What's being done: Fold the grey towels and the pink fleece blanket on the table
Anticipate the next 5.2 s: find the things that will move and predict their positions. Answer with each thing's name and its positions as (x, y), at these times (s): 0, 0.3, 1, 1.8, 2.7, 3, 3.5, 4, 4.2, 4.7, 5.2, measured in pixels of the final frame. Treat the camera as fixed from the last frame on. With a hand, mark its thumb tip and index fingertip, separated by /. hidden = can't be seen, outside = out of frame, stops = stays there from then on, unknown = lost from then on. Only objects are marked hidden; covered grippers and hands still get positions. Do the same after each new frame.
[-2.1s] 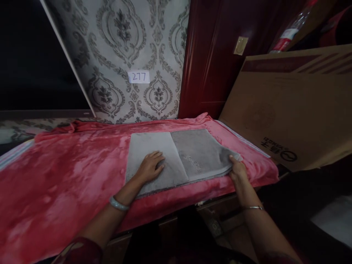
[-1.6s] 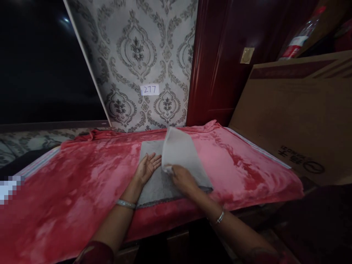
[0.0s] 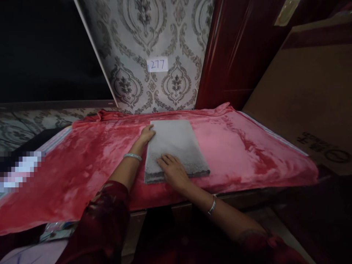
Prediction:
left hand: (155, 133)/(153, 125) (153, 137)/(154, 127) (156, 146)/(151, 133) (162, 144)/(158, 132) (173, 166)/(172, 150) (173, 171)/(174, 152) (172, 171)/(173, 155) (169, 168)/(172, 154) (170, 165)/(173, 153) (200, 187)/(208, 164) (201, 184)/(205, 164)
right hand: (166, 169)/(155, 160) (170, 170)/(158, 162) (208, 171)/(200, 152) (196, 152)/(189, 140) (166, 143)/(160, 136) (166, 132)/(164, 126) (153, 140)/(146, 135) (152, 131)/(148, 124) (165, 131)/(161, 124) (178, 129)/(174, 125) (177, 127)/(175, 122)

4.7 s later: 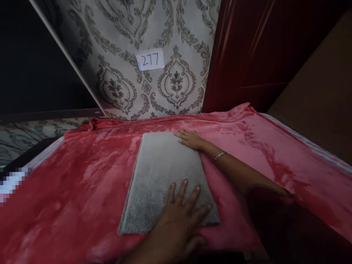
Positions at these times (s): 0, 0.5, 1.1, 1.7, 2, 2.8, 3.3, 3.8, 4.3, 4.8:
grey towel: (167, 178) (167, 178) (167, 178) (167, 178) (165, 182) (149, 185) (167, 192) (172, 182) (170, 191) (170, 191)
left hand: (200, 244)/(213, 208) (201, 244)/(209, 209) (159, 228)/(163, 203) (150, 229)/(153, 205) (131, 206)/(127, 187) (112, 202)/(114, 200) (144, 236)/(158, 228) (145, 240)/(160, 228) (160, 191)/(151, 169) (164, 194)/(155, 173)
right hand: (177, 142)/(174, 134) (175, 140)/(175, 132) (148, 155)/(143, 146) (153, 142)/(153, 134) (154, 143)/(152, 137) (163, 118)/(164, 114) (221, 152)/(217, 148) (215, 162)/(211, 149) (165, 174)/(160, 160) (196, 152)/(196, 142)

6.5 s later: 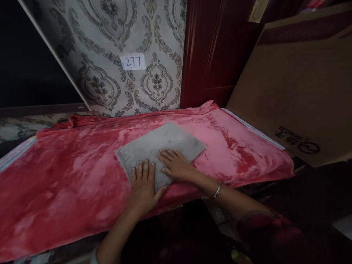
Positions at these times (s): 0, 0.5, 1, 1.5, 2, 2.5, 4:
left hand: (163, 182)/(154, 163) (164, 183)/(154, 164) (152, 198)/(149, 180) (142, 183)/(138, 167) (145, 179)/(137, 165) (139, 164)/(132, 153) (134, 159)/(126, 150)
right hand: (162, 166)/(158, 154) (194, 145)/(191, 137) (158, 183)/(151, 170) (157, 165)/(150, 154) (162, 152)/(159, 141) (141, 149)/(137, 141) (199, 142)/(196, 136)

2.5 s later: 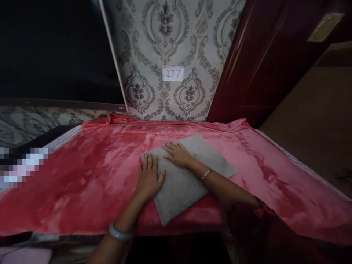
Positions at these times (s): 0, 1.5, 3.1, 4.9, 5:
grey towel: (186, 174) (189, 172) (195, 182) (171, 190) (172, 191)
right hand: (166, 155)/(163, 147) (230, 163)/(226, 155) (221, 196)/(216, 187) (207, 182)/(204, 173) (209, 177)/(207, 166)

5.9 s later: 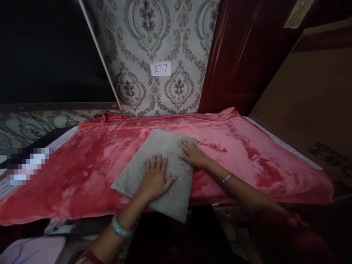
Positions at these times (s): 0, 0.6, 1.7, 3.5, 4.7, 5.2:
left hand: (175, 177)/(168, 160) (180, 143)/(184, 142) (147, 152)/(146, 151) outside unknown
right hand: (180, 155)/(179, 143) (176, 157)/(173, 148) (194, 168)/(195, 159) unknown

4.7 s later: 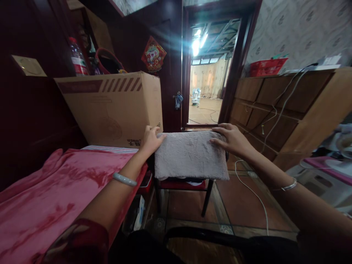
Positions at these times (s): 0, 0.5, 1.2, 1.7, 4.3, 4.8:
left hand: (166, 135)/(162, 129) (180, 160)/(179, 135) (168, 162)/(169, 136) (163, 167)/(162, 137) unknown
right hand: (208, 141)/(208, 131) (200, 161)/(193, 135) (210, 162)/(202, 134) (209, 161)/(201, 136) unknown

